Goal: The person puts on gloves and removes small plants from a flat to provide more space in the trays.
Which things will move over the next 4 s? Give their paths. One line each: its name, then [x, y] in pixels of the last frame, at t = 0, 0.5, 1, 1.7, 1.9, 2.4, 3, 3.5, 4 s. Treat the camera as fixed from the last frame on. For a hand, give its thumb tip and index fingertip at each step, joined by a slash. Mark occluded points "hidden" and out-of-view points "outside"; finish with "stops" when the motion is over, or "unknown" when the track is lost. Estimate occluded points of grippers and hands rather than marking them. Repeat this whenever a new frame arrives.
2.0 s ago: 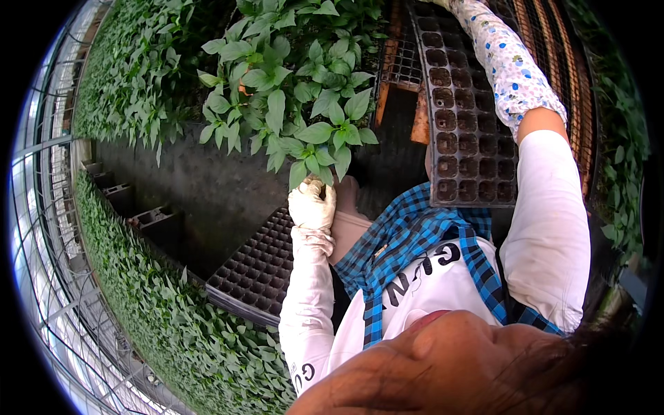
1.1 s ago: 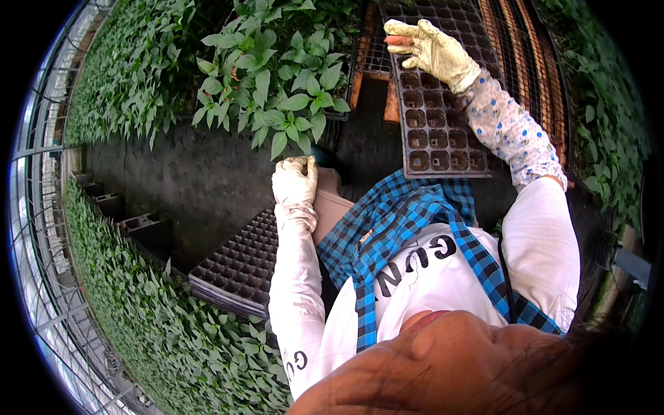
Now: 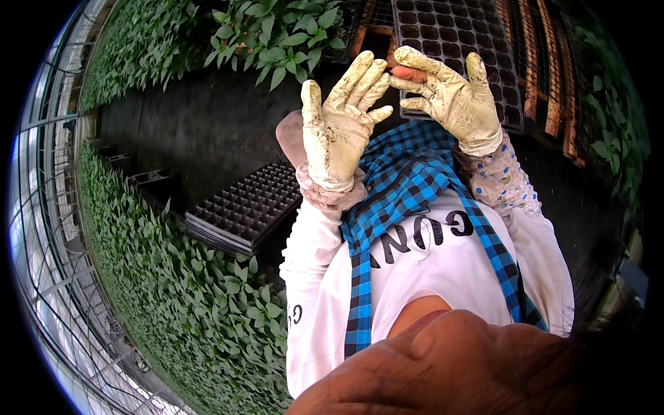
pale yellow rubber glove with torn finger: [456, 104] [449, 110] [436, 121] [421, 133] [416, 125] [402, 109] [381, 94] [389, 102] [391, 114]
pale yellow rubber glove: [337, 127] [357, 124] [315, 104] [330, 108] [332, 110] [358, 128] [320, 119] [331, 125] [325, 120]
left hand: [306, 81]/[365, 60] [391, 102]/[389, 93] [335, 72]/[332, 79] [350, 74]/[350, 93] [345, 77]/[350, 93] [383, 111]/[374, 107] [336, 90]/[332, 86] [330, 97]/[339, 97] [332, 85]/[352, 87]
right hand: [477, 52]/[403, 55] [453, 61]/[390, 70] [432, 82]/[381, 80] [406, 96]/[365, 98] [400, 92]/[365, 96] [387, 75]/[357, 78] [364, 57]/[331, 65] [382, 61]/[337, 67] [368, 79]/[337, 96]

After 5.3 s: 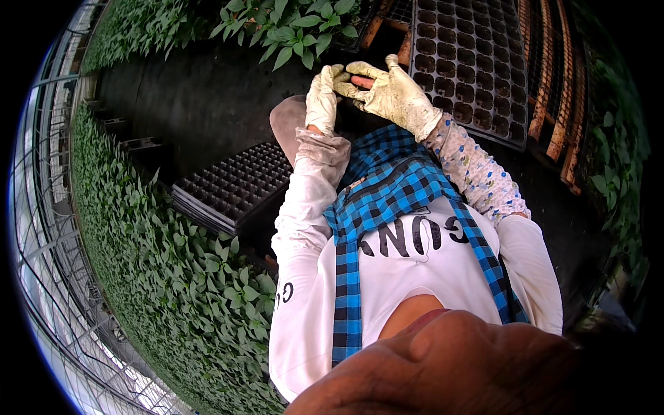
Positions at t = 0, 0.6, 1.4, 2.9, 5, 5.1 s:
pale yellow rubber glove with torn finger: [396, 99] [385, 115] [395, 114] [327, 125] [477, 65] [477, 65]
pale yellow rubber glove: [323, 101] [304, 94] [352, 101] [253, 116] [378, 99] [377, 96]
left hand: [326, 68]/[343, 70] [307, 65]/[312, 79] [378, 75]/[379, 83] [281, 91]/[291, 87] [373, 50]/[406, 45] [367, 48]/[400, 42]
right hand: [380, 57]/[347, 68] [370, 93]/[335, 91] [366, 91]/[368, 91] [358, 129]/[350, 90] [466, 30]/[448, 42] [476, 36]/[449, 48]

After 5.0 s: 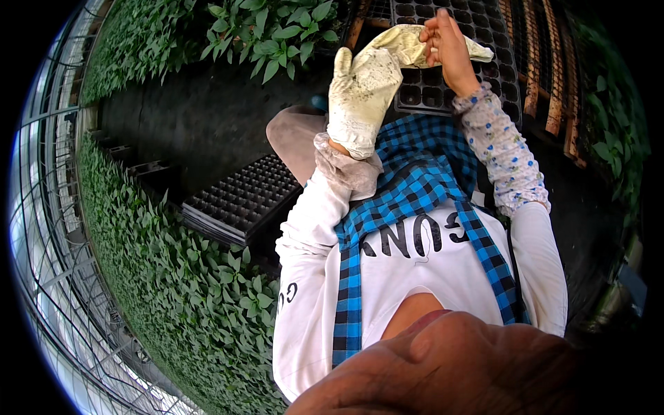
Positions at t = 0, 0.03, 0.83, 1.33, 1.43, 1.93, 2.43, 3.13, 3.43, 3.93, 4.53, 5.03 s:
pale yellow rubber glove: [361, 99] [360, 97] [375, 88] [343, 94] [344, 90] [332, 91] [371, 90] [483, 33] [480, 26] [478, 29] [494, 44] [488, 50]
left hand: [348, 52]/[380, 42] [342, 52]/[373, 40] [398, 74]/[415, 45] [379, 73]/[376, 51] [384, 71]/[377, 42] [376, 73]/[359, 45] [398, 83]/[407, 55] [432, 93]/[436, 71] [421, 79]/[405, 33] [450, 38]/[448, 26] [494, 63]/[484, 71] [506, 95]/[501, 97]
right hand: [436, 17]/[422, 32] [446, 20]/[424, 37] [417, 44]/[424, 20] [439, 37]/[436, 38] [417, 53]/[404, 62] [454, 36]/[441, 41] [420, 47]/[407, 51] outside outside outside [487, 89]/[497, 78] [536, 99]/[500, 96]

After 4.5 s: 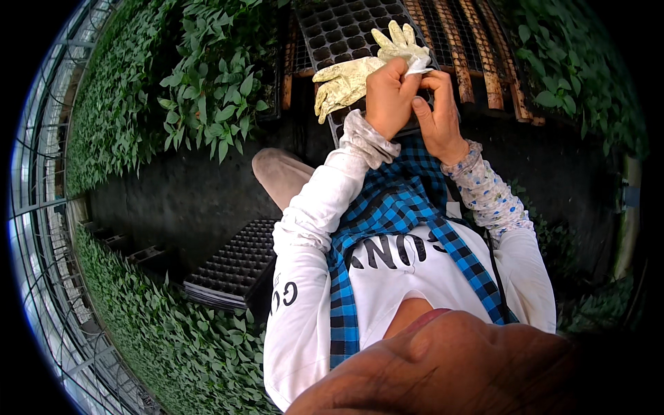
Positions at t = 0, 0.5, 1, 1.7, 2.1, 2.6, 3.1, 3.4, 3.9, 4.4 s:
pale yellow rubber glove: [405, 52] [403, 60] [413, 74] [409, 69] [410, 76] [425, 65] [442, 64] [409, 60] [414, 74] [406, 72]
left hand: [413, 70]/[406, 82] [435, 94]/[431, 98] [406, 80]/[398, 93] [427, 90]/[416, 92] [456, 116]/[444, 113] [434, 89]/[437, 102] [485, 135]/[479, 126] [444, 98]/[440, 92] [413, 96]/[414, 92] [391, 95]/[400, 104]
right hand: [410, 99]/[418, 82] [461, 84]/[432, 96] [489, 89]/[470, 66] [413, 118]/[428, 105] [454, 107]/[431, 109] [436, 87]/[429, 66] [436, 59]/[422, 32] [432, 81]/[413, 51] [415, 73]/[405, 63] [396, 59]/[386, 55]

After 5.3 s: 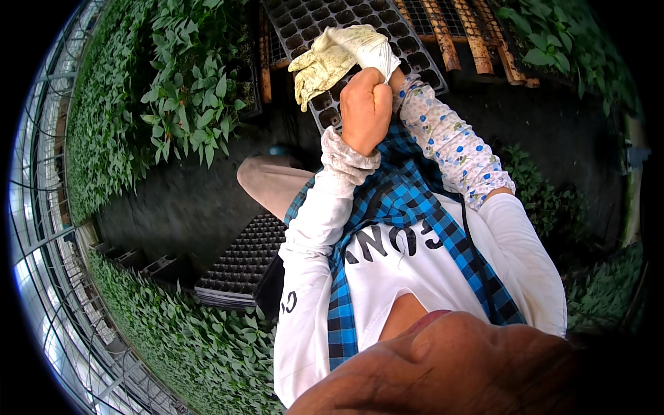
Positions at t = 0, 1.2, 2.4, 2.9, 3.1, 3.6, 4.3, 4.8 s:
pale yellow rubber glove: [365, 47] [341, 48] [349, 72] [365, 79] [369, 75] [368, 79] [346, 77] [325, 68]
left hand: [375, 84]/[377, 91] [374, 88]/[376, 90] [273, 96]/[273, 88] [194, 127]/[209, 128] [250, 110]/[263, 116] [354, 103]/[351, 111] [354, 110]/[352, 117] [345, 99]/[337, 101]
right hand: [335, 47]/[323, 28] [279, 11]/[253, 5] outside/[252, 30] outside/[274, 38] outside/[285, 24] [354, 19]/[294, 31] [311, 44]/[270, 67] [281, 86]/[278, 46]

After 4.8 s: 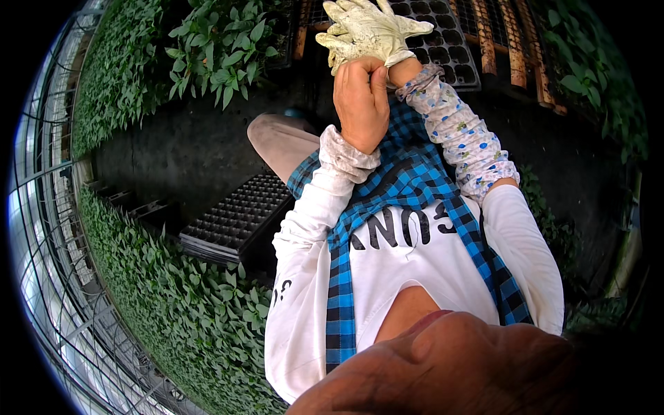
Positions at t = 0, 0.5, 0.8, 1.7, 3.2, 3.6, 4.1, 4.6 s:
pale yellow rubber glove with torn finger: [413, 27] [413, 27] [413, 27] [413, 27] [299, 97] [292, 97] [300, 109] [301, 117]
pale yellow rubber glove: [371, 33] [368, 42] [348, 31] [435, 28] [362, 72] [352, 102] [347, 102] [350, 127]
left hand: [386, 64]/[377, 65] [407, 83]/[395, 83] [358, 48]/[350, 43] [448, 112]/[452, 101] [267, 100]/[267, 103] [301, 105]/[301, 109] [309, 119]/[309, 116] [300, 120]/[310, 110]
right hand: [321, 40]/[328, 4] [309, 44]/outside [309, 57]/[306, 17] [384, 17]/[381, 6] [309, 78]/[321, 79] [303, 111]/[311, 111] [296, 102]/[307, 103] [309, 133]/[308, 122]

